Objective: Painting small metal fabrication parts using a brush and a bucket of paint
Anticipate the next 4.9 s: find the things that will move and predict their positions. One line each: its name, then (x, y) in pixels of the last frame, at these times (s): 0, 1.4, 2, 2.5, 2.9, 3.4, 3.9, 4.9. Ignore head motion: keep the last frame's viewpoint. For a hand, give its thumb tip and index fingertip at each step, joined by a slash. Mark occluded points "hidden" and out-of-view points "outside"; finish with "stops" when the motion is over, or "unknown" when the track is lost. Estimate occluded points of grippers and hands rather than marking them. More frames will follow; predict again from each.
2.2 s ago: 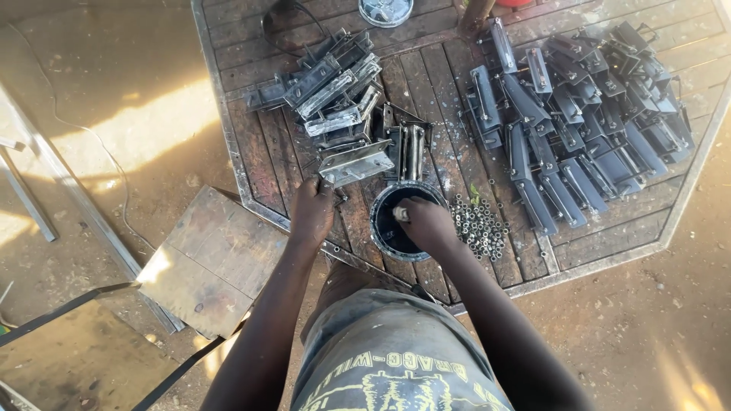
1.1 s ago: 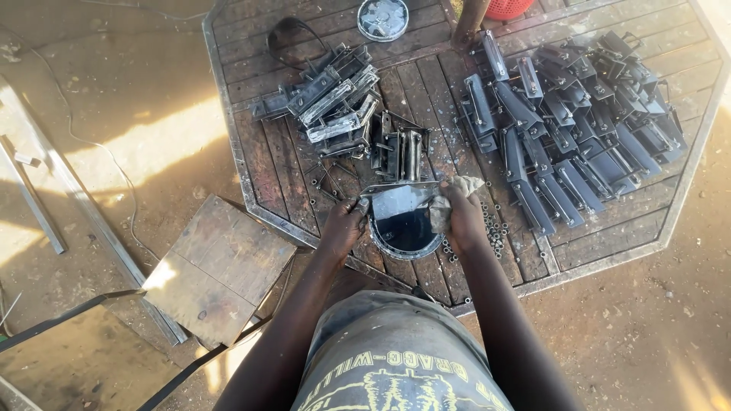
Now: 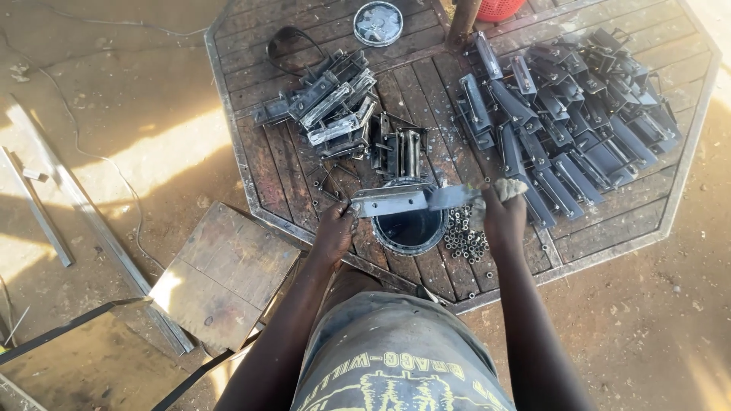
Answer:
metal angle bracket: (391, 202) (404, 205) (401, 191) (410, 177) (404, 166) (401, 162) stops
paintbrush: (459, 196) (417, 207) (410, 176) (415, 169) (397, 171) (433, 157) (481, 133) (490, 149)
crumpled rag: (503, 192) (456, 207) (458, 188) (460, 175) (428, 185) (446, 186) (524, 151) (541, 149)
left hand: (355, 204)/(361, 210) (373, 206)/(381, 209) (370, 193)/(373, 191) (383, 189)/(377, 186) (378, 186)/(386, 187) (377, 180)/(384, 186) (364, 182)/(366, 187) (361, 165)/(357, 160)
right hand: (482, 195)/(478, 198) (438, 212)/(436, 199) (429, 190)/(425, 171) (432, 174)/(429, 166) (408, 183)/(408, 169) (432, 184)/(434, 166) (494, 144)/(495, 137) (511, 147)/(513, 148)

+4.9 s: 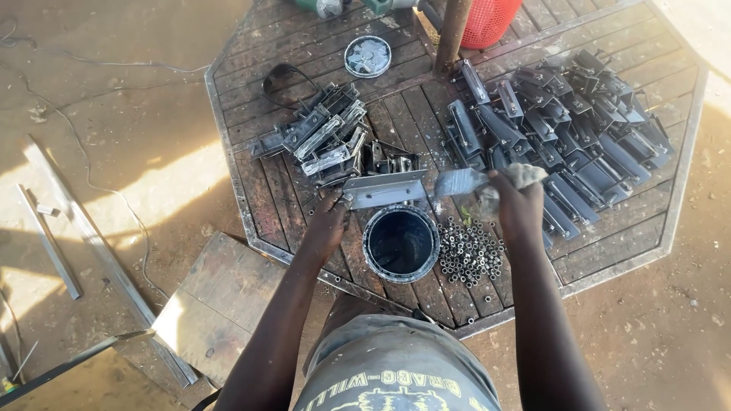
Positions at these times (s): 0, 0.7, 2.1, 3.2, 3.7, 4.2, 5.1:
metal angle bracket: (385, 190) (379, 184) (391, 189) (382, 190) (380, 195) (393, 205) (339, 201)
paintbrush: (468, 180) (460, 165) (434, 182) (434, 185) (483, 180) (434, 193) (413, 232)
crumpled rag: (517, 179) (514, 186) (483, 177) (489, 182) (534, 182) (483, 177) (429, 270)
left hand: (346, 199)/(344, 192) (343, 205)/(340, 193) (358, 196)/(353, 190) (351, 201)/(347, 197) (341, 207)/(346, 195) (354, 210)/(363, 205) (311, 220)/(311, 226)
right hand: (488, 178)/(491, 179) (484, 177)/(485, 167) (457, 174)/(462, 169) (463, 182)/(469, 176) (508, 175)/(516, 173) (461, 180)/(463, 173) (438, 270)/(413, 251)

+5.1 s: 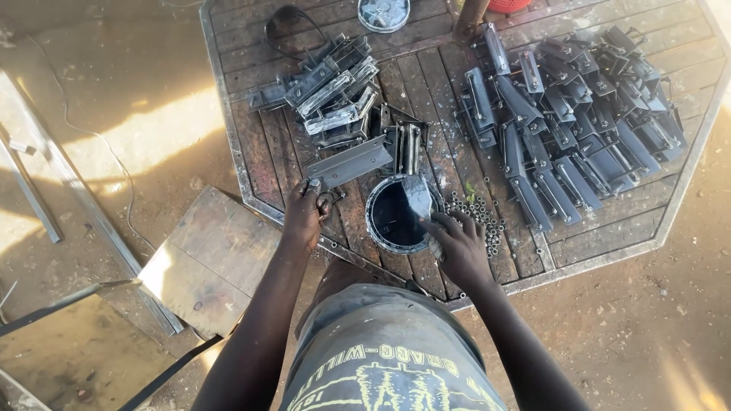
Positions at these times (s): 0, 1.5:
metal angle bracket: (349, 163) (249, 150)
left hand: (319, 181)/(318, 188) (238, 182)/(237, 189)
right hand: (444, 244)/(421, 222) (328, 169)/(316, 159)

